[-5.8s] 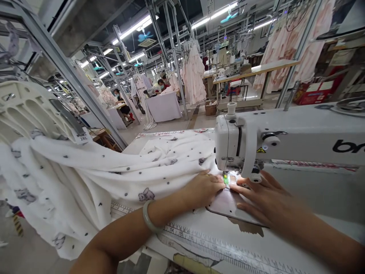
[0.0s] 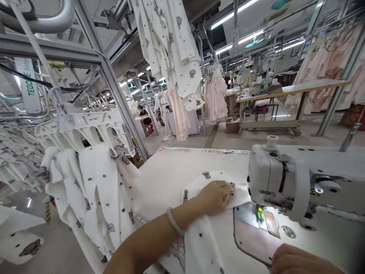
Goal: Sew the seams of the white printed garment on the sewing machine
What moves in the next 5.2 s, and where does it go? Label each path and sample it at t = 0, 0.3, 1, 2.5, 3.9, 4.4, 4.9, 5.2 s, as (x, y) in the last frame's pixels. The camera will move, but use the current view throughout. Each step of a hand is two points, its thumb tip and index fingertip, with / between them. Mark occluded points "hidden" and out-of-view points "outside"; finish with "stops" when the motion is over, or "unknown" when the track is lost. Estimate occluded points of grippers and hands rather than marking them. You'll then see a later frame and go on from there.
white printed ruffled fabric piece: (205, 221) (212, 236) (208, 238) (209, 235) (211, 257) (218, 254) (227, 250) (227, 267)
left hand: (231, 196)/(237, 193) (237, 233)/(250, 230) (243, 228)/(264, 228) (244, 219)/(264, 229) (226, 210)/(229, 194) (222, 210)/(230, 198) outside (267, 244)/(255, 231)

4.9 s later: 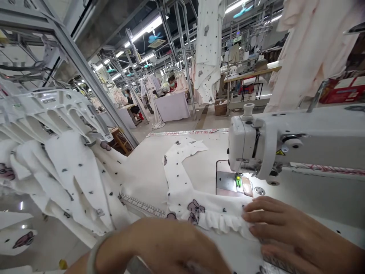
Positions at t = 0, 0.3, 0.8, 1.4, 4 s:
white printed ruffled fabric piece: (208, 213) (209, 226) (210, 224) (213, 218) (189, 190)
left hand: (225, 270)/(251, 271) (242, 203)/(233, 195) (229, 205)/(239, 198) (228, 194)/(239, 190) (160, 176)/(159, 180)
right hand: (260, 250)/(248, 238) (262, 243)/(243, 226) (255, 226)/(241, 211) (249, 210)/(238, 195) (248, 220)/(235, 198)

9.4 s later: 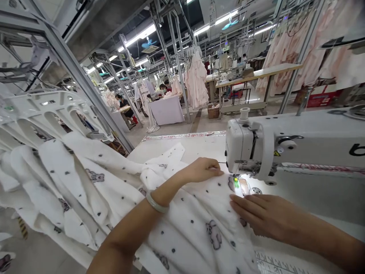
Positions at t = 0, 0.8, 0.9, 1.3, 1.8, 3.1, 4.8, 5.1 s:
white printed garment: (165, 209) (166, 191) (165, 191) (164, 192) (164, 194) (165, 200) (163, 196) (164, 194)
left hand: (225, 175)/(218, 176) (228, 189)/(228, 188) (228, 189)/(228, 187) (231, 190)/(230, 187) (231, 188)/(229, 188) (237, 222)/(238, 217) (220, 219)/(227, 211) (232, 193)/(229, 190)
right hand: (249, 209)/(229, 205) (255, 211)/(243, 208) (255, 212)/(242, 207) (249, 209)/(232, 196) (248, 207)/(231, 197) unknown

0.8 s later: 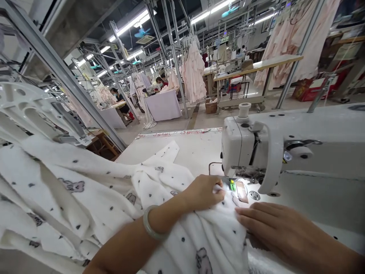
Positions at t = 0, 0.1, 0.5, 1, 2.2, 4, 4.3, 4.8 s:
white printed garment: (154, 198) (154, 198) (153, 199) (153, 201) (152, 210) (150, 206) (150, 203) (150, 201)
left hand: (224, 193)/(223, 192) (224, 193)/(223, 191) (227, 194)/(225, 191) (226, 192)/(224, 191) (232, 235)/(233, 228) (214, 230)/(222, 221) (227, 201)/(223, 198) (226, 208)/(230, 205)
right hand: (254, 227)/(239, 220) (253, 228)/(238, 219) (246, 219)/(227, 203) (245, 217)/(226, 204) unknown

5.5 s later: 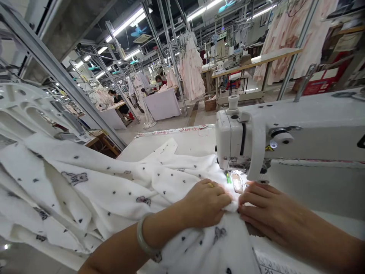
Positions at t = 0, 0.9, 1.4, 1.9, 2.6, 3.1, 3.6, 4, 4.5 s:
left hand: (220, 208)/(228, 207) (221, 183)/(221, 185) (227, 189)/(225, 188) (214, 197)/(225, 195) (231, 181)/(218, 193) (219, 203)/(235, 202) (223, 205)/(236, 207) (224, 212)/(231, 204) (219, 195)/(229, 191)
right hand: (241, 214)/(245, 222) (238, 195)/(230, 197) (231, 196)/(236, 206) (235, 198)/(233, 201) (239, 202)/(225, 193) unknown

